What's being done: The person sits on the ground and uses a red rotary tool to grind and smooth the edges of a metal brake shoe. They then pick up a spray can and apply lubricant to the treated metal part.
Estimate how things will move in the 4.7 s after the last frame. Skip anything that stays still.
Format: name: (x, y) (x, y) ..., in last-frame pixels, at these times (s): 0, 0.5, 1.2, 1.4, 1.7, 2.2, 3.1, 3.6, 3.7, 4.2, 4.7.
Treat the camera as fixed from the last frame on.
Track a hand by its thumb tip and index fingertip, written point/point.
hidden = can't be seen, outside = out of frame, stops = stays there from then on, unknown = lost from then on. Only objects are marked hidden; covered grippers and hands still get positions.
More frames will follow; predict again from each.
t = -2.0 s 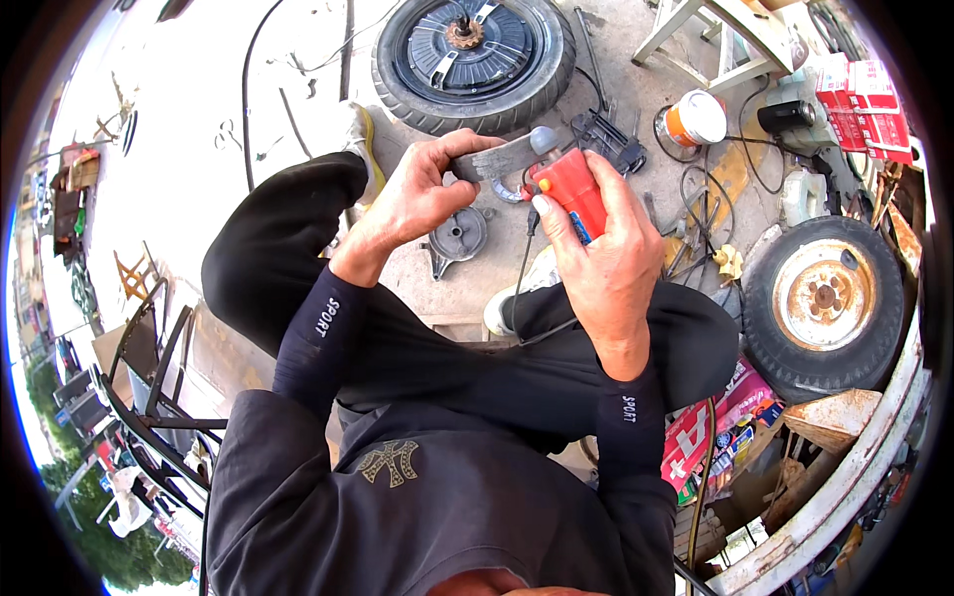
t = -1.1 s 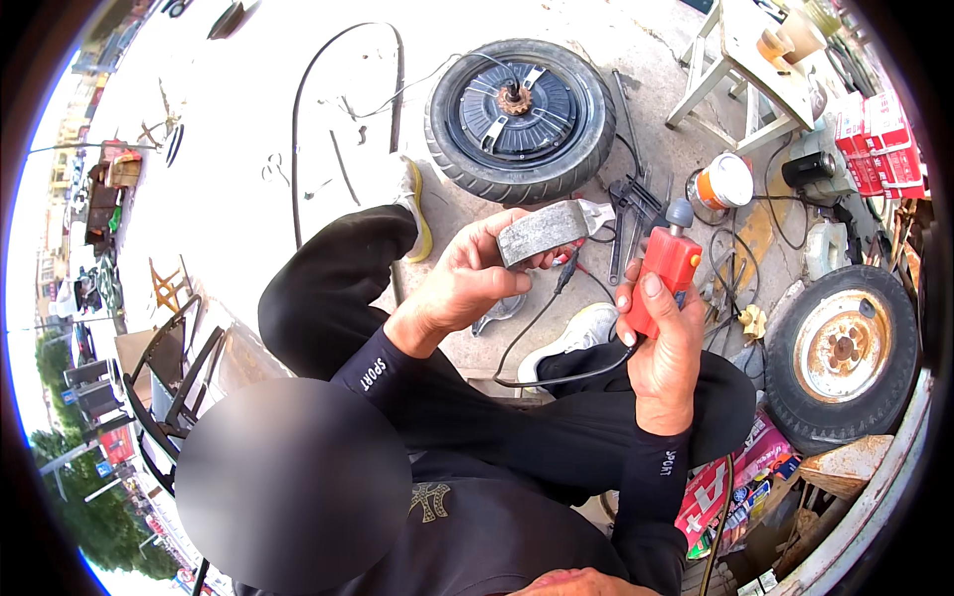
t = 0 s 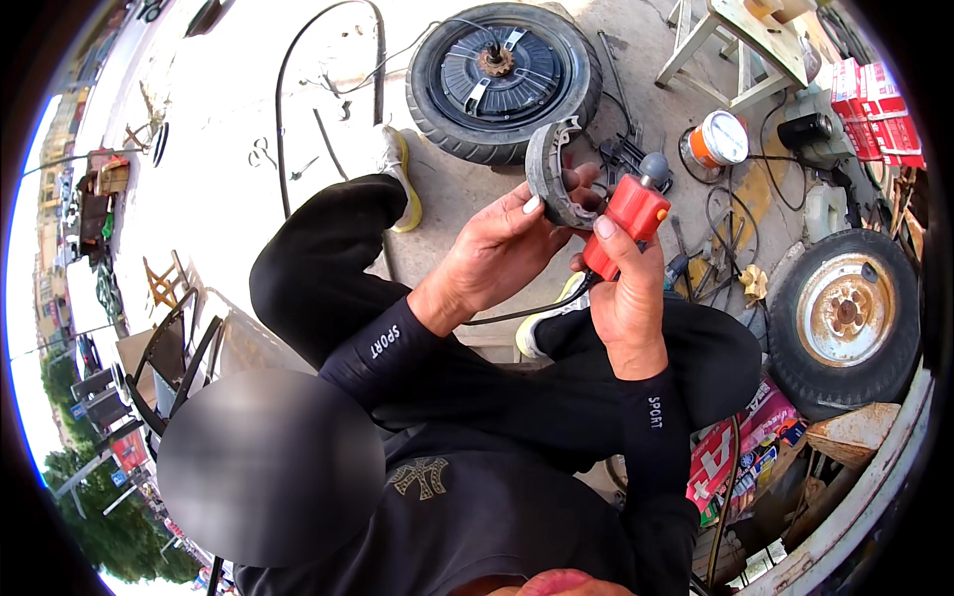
red rotary tool: (626, 223) (677, 221) (642, 214) (622, 216) (579, 222) (607, 209) (606, 205) (594, 213) (597, 213) (609, 208) (591, 220)
curved brake shoe with light grey lining: (549, 171) (596, 187) (544, 175) (540, 173) (532, 182) (541, 178) (538, 177) stops
left hand: (537, 198)/(578, 162) (526, 202)/(511, 165) (546, 212)/(547, 182) (543, 206)/(540, 166) (540, 209)/(538, 163) (544, 206)/(539, 160) (536, 206)/(533, 164) stops
right hand: (607, 221)/(612, 189) (650, 218)/(661, 190) (611, 222)/(653, 192) (584, 232)/(639, 182) (550, 245)/(593, 184) (573, 227)/(614, 176) (582, 217)/(617, 168) (572, 227)/(606, 175) (575, 227)/(613, 177) (579, 223)/(619, 173) (573, 229)/(612, 180)

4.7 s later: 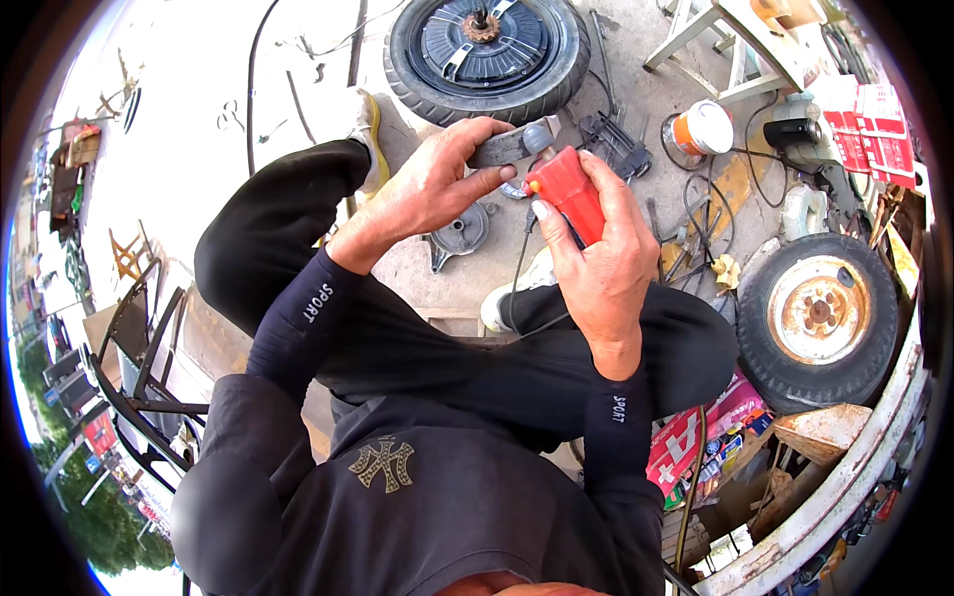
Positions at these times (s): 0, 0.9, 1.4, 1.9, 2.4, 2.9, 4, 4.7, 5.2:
right hand: (549, 200)/(595, 151) (551, 197)/(597, 147) (541, 203)/(583, 152) (541, 206)/(585, 154) (530, 212)/(573, 159) (535, 208)/(575, 157) (548, 198)/(597, 149) (557, 206)/(605, 154) (538, 212)/(580, 160)

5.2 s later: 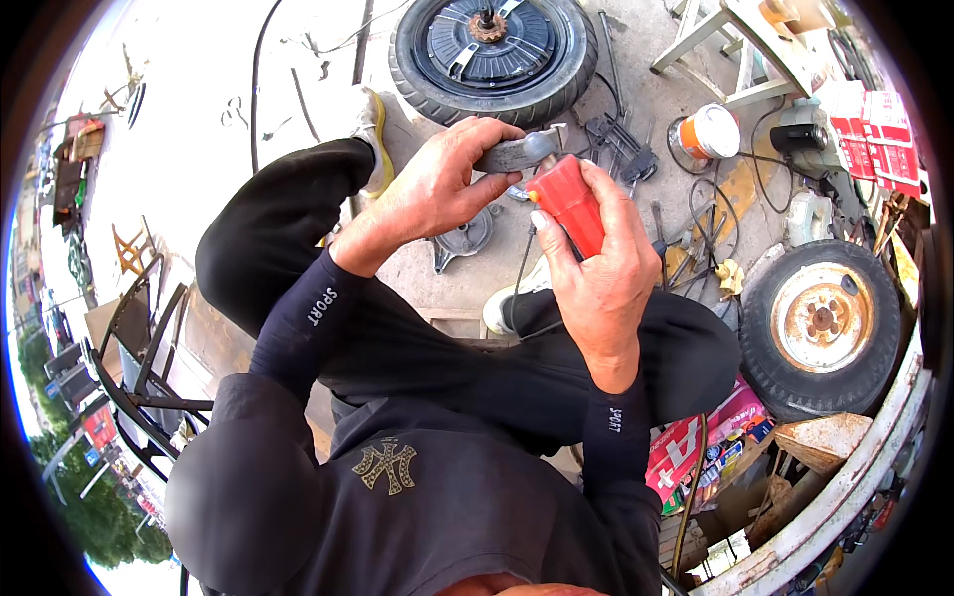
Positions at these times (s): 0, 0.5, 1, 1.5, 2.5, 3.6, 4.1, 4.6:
red rotary tool: (569, 203) (584, 198) (586, 192) (609, 189) (570, 203) (592, 195) (575, 198) (574, 196)
left hand: (513, 173)/(519, 135) (518, 190)/(529, 139) (522, 191)/(537, 133) (499, 183)/(526, 137) (492, 184)/(529, 142) (493, 179)/(513, 139) (509, 179)/(521, 143) (505, 185)/(528, 142)
right hand: (544, 214)/(588, 163) (559, 205)/(604, 159) (550, 207)/(595, 155) (581, 197)/(630, 153) (543, 219)/(590, 164) (563, 205)/(612, 162) (546, 210)/(598, 159) (545, 206)/(594, 158)

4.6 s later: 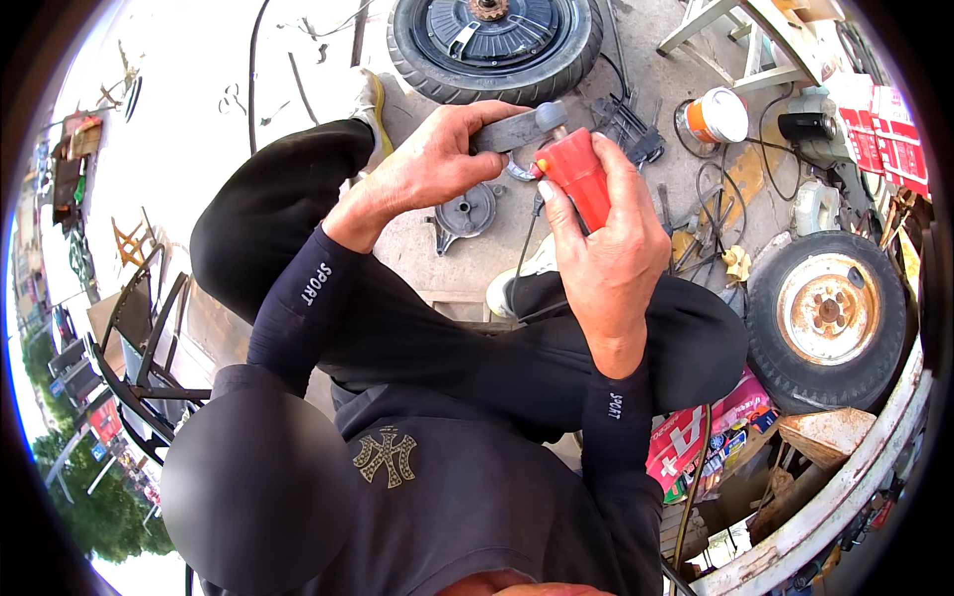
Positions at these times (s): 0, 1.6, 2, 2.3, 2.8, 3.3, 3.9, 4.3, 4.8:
red rotary tool: (577, 176) (699, 233) (696, 211) (711, 220) (648, 164) (614, 171) (608, 173) (593, 173) (590, 173)
curved brake shoe with light grey lining: (510, 131) (488, 167) (488, 167) (488, 167) hidden hidden hidden hidden hidden
curved brake shoe with dark grey lining: (519, 171) (496, 153) (502, 115) (552, 99) (555, 117) (547, 127) (542, 135) (535, 133) (539, 124)
left hand: (505, 164)/(529, 121) (500, 169)/(500, 165) (495, 92)/(517, 105) (546, 138)/(567, 110) (557, 159)/(559, 109) (561, 159)/(561, 115) (560, 162)/(564, 118) (550, 165)/(559, 120) (542, 156)/(552, 112)
right hand: (547, 186)/(598, 136) (670, 226)/(717, 215) (674, 204)/(707, 183) (685, 228)/(720, 186) (616, 176)/(671, 133) (591, 185)/(639, 135) (589, 182)/(638, 133) (580, 186)/(625, 133) (575, 185)/(623, 135)

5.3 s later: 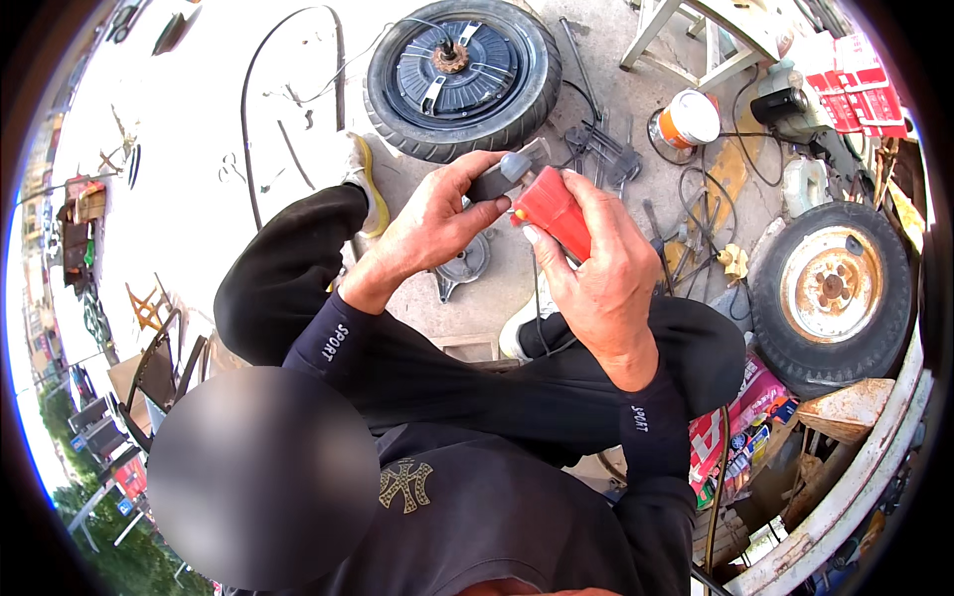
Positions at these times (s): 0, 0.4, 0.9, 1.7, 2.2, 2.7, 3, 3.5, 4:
red rotary tool: (555, 212) (578, 198) (573, 200) (573, 201) (571, 202) (572, 203) (557, 211) (559, 209) (569, 205)

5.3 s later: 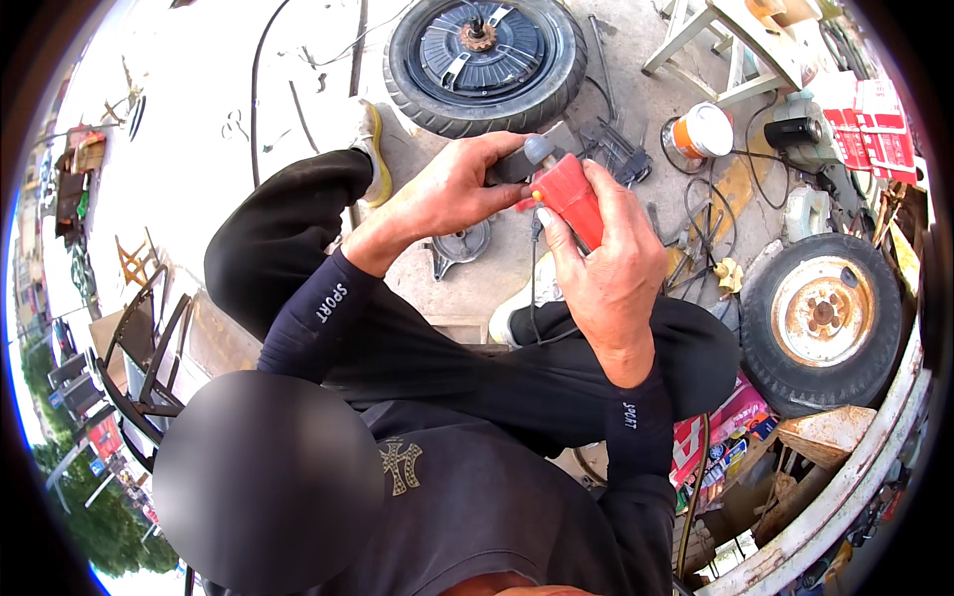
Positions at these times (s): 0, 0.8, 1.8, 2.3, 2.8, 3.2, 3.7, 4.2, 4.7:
red rotary tool: (571, 198) (582, 189) (577, 195) (567, 198) (559, 201) (581, 192) (583, 193) stops
left hand: (531, 196)/(543, 151) (527, 195)/(544, 150) (524, 188)/(536, 141) (524, 181)/(535, 137) (521, 181)/(535, 135) (521, 181)/(536, 135) (525, 176)/(534, 136) (521, 176)/(529, 134) (521, 177)/(525, 136)

